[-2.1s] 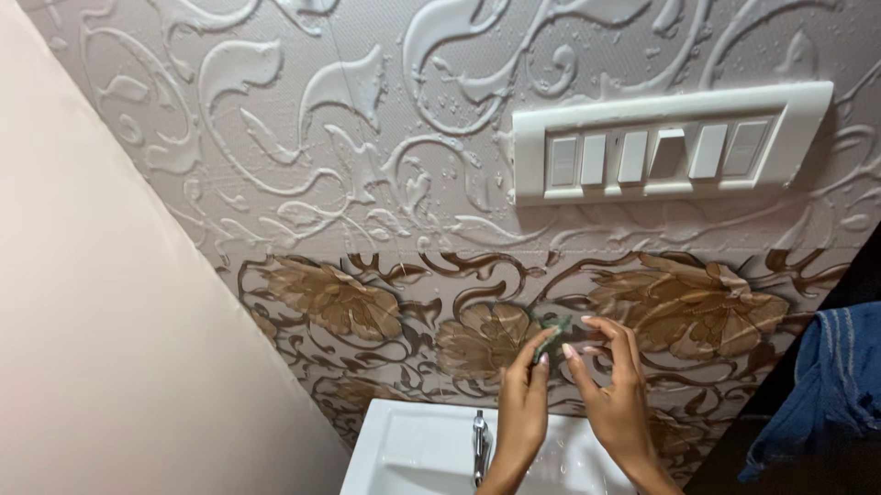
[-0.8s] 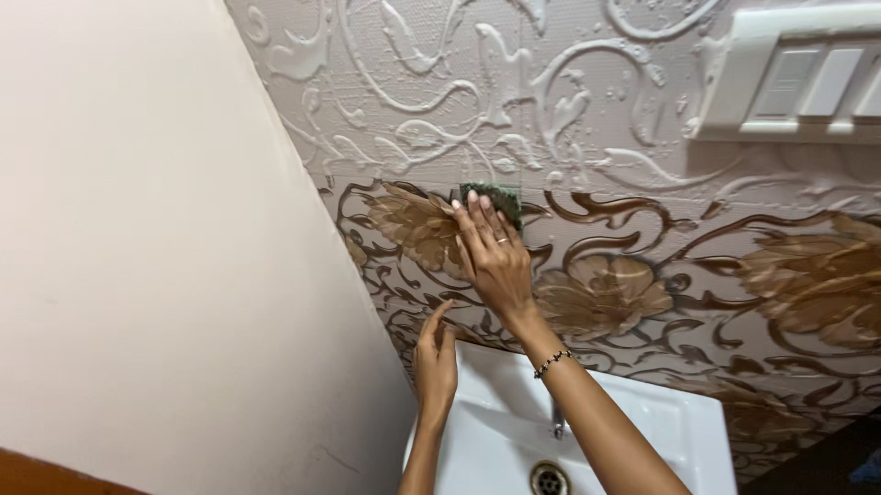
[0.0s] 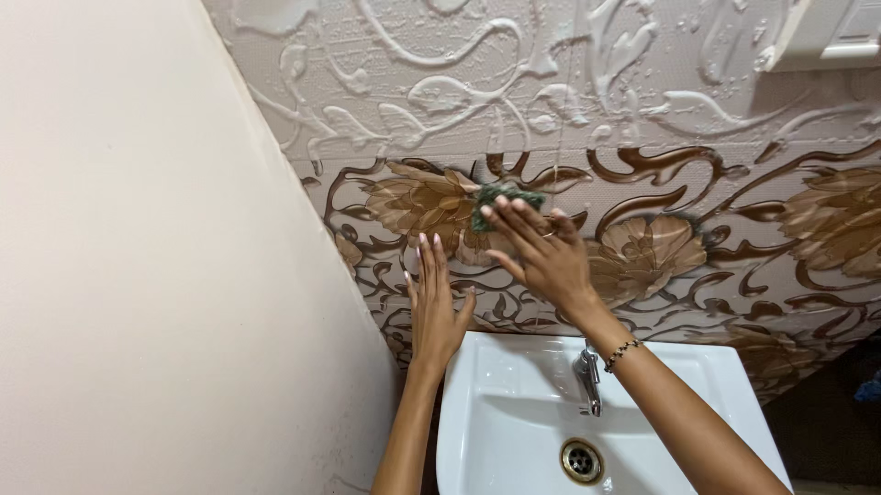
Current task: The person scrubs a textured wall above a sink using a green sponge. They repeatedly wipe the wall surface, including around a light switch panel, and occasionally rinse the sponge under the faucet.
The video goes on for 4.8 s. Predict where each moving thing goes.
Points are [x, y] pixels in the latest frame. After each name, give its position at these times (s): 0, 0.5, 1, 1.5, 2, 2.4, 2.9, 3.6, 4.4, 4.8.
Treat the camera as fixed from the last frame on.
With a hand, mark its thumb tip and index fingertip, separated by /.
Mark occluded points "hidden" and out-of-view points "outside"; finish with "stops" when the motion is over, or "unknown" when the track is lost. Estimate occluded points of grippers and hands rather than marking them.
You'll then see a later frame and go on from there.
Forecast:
green scouring sponge: [505, 206] [455, 207] [428, 209] [382, 203] [341, 214] [305, 170] [326, 202] [357, 275] [360, 236] [361, 199]
left hand: [475, 289]/[433, 238] [456, 274]/[384, 238] [448, 250]/[359, 228] [423, 236]/[346, 236] [428, 253]/[352, 249] [427, 265]/[342, 257] [416, 290]/[345, 279] [414, 328]/[362, 301] [413, 297]/[357, 257] [399, 268]/[351, 225]
right hand: [485, 251]/[486, 206] [447, 249]/[435, 209] [429, 251]/[409, 216] [389, 247]/[367, 210] [357, 253]/[329, 220] [320, 211]/[293, 180] [344, 242]/[317, 218] [374, 303]/[351, 279] [376, 274]/[354, 247] [365, 245]/[346, 209]

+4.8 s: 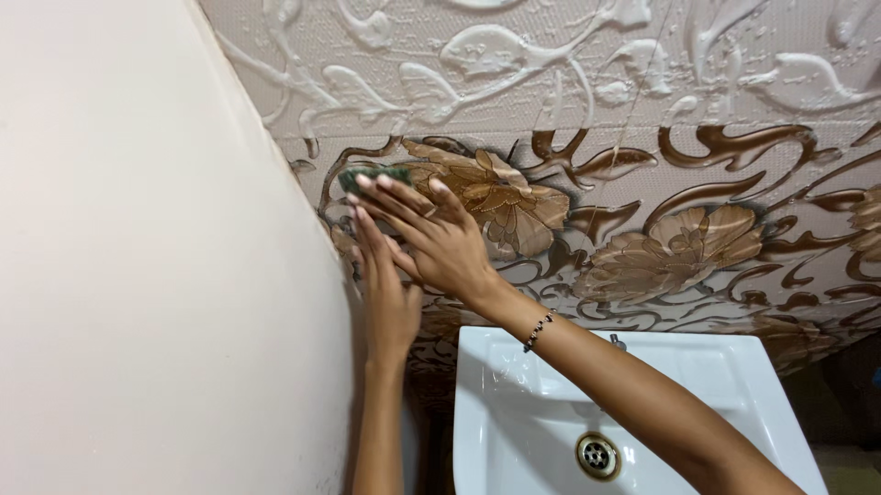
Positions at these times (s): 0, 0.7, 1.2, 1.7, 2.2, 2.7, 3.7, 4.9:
green scouring sponge: [374, 182] [565, 147] [551, 233] [499, 231] [461, 230] [432, 239] [557, 248] [549, 266]
left hand: [416, 264]/[360, 215] [523, 230]/[553, 172] [530, 304]/[541, 248] [492, 305]/[484, 247] [464, 301]/[450, 244] [439, 308]/[424, 253] [534, 307]/[560, 260] [516, 321]/[540, 274]
right hand: [378, 239]/[356, 195] [530, 209]/[539, 153] [526, 288]/[530, 239] [489, 283]/[485, 239] [460, 281]/[452, 238] [439, 288]/[428, 250] [552, 296]/[549, 257] [531, 319]/[542, 274]

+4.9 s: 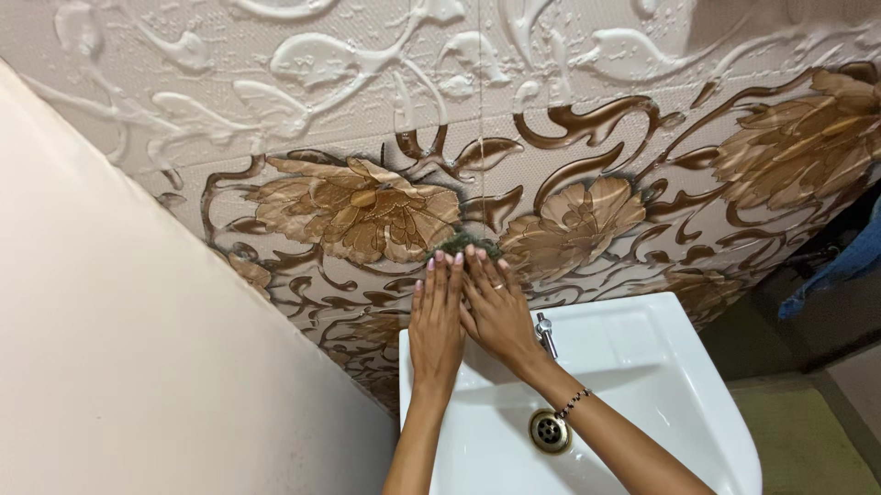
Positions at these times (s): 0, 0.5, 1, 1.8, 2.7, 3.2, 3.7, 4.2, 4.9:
green scouring sponge: [464, 249] [472, 207] [456, 157] [237, 156] [294, 155] [449, 125] outside [490, 155] [490, 284]
left hand: [443, 308]/[454, 259] [464, 266]/[463, 221] [447, 224]/[444, 166] [274, 246]/[229, 181] [301, 234]/[290, 160] [429, 206]/[447, 136] [444, 114]/[470, 20] [458, 234]/[495, 169] [482, 359]/[495, 294]
right hand: [458, 303]/[459, 258] [477, 265]/[480, 223] [467, 212]/[464, 163] [279, 207]/[239, 170] [323, 213]/[308, 163] [460, 187]/[461, 134] [475, 101]/[484, 24] [512, 217]/[506, 169] [542, 307]/[514, 285]

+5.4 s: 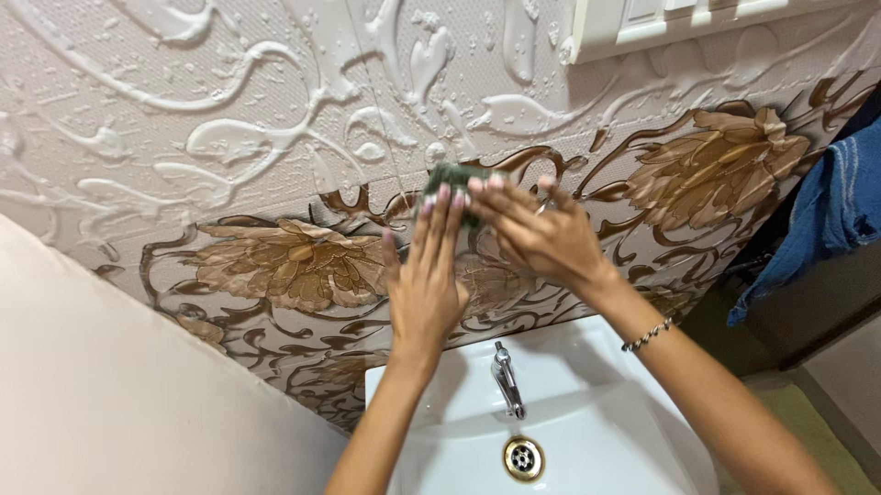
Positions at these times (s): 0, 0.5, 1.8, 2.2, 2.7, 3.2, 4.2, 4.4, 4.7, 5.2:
green scouring sponge: [461, 191] [490, 200] [567, 169] [569, 198] [567, 275] [610, 238] [711, 113] [806, 95] [868, 83] [665, 166]
left hand: [435, 269]/[451, 201] [455, 280]/[483, 207] [510, 246]/[570, 180] [528, 257]/[573, 204] [528, 332]/[567, 283] [581, 299]/[612, 245] [684, 216]/[730, 129] [759, 195]/[818, 109] [839, 185]/[871, 100] [649, 247]/[672, 179]
right hand: [488, 223]/[466, 193] [522, 235]/[497, 206] [596, 207]/[585, 172] [589, 237]/[578, 207] [599, 307]/[579, 284] [630, 270]/[624, 241] [725, 157]/[730, 120] [812, 130]/[820, 94] [862, 131]/[874, 89] [686, 207]/[691, 167]

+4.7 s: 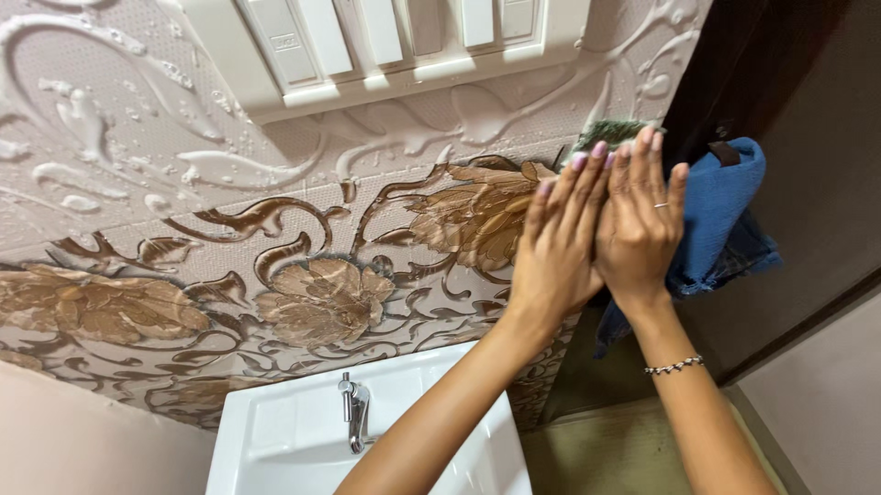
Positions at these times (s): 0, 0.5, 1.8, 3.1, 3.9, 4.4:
green scouring sponge: [615, 138] [438, 213] [598, 162] [559, 286] [566, 270] [558, 294]
left hand: [602, 241]/[605, 159] [440, 293]/[436, 229] [595, 244]/[588, 179] [556, 352]/[559, 292] [573, 343]/[568, 280] [557, 370]/[557, 306]
right hand: [620, 186]/[623, 144] [460, 257]/[455, 217] [603, 208]/[615, 164] [580, 328]/[571, 292] [576, 311]/[578, 277] [559, 339]/[562, 303]

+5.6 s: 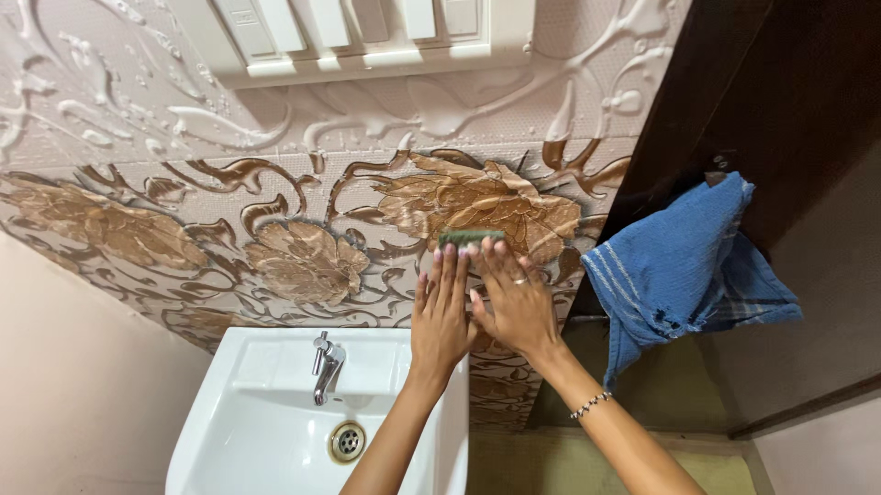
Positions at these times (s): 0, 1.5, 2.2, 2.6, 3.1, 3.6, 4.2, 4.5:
green scouring sponge: [471, 241] [442, 286] [485, 297] [545, 297] [451, 300] [352, 298] [381, 310] [454, 315]
left hand: [462, 305]/[459, 253] [451, 343]/[439, 293] [500, 356]/[484, 308] [540, 361]/[537, 309] [450, 362]/[445, 312] [367, 358]/[349, 308] [405, 365]/[387, 314] [479, 378]/[457, 318]
right hand: [474, 294]/[476, 248] [457, 327]/[463, 297] [506, 333]/[500, 310] [542, 339]/[548, 307] [455, 343]/[459, 307] [384, 337]/[359, 303] [419, 332]/[395, 308] [499, 344]/[477, 314]

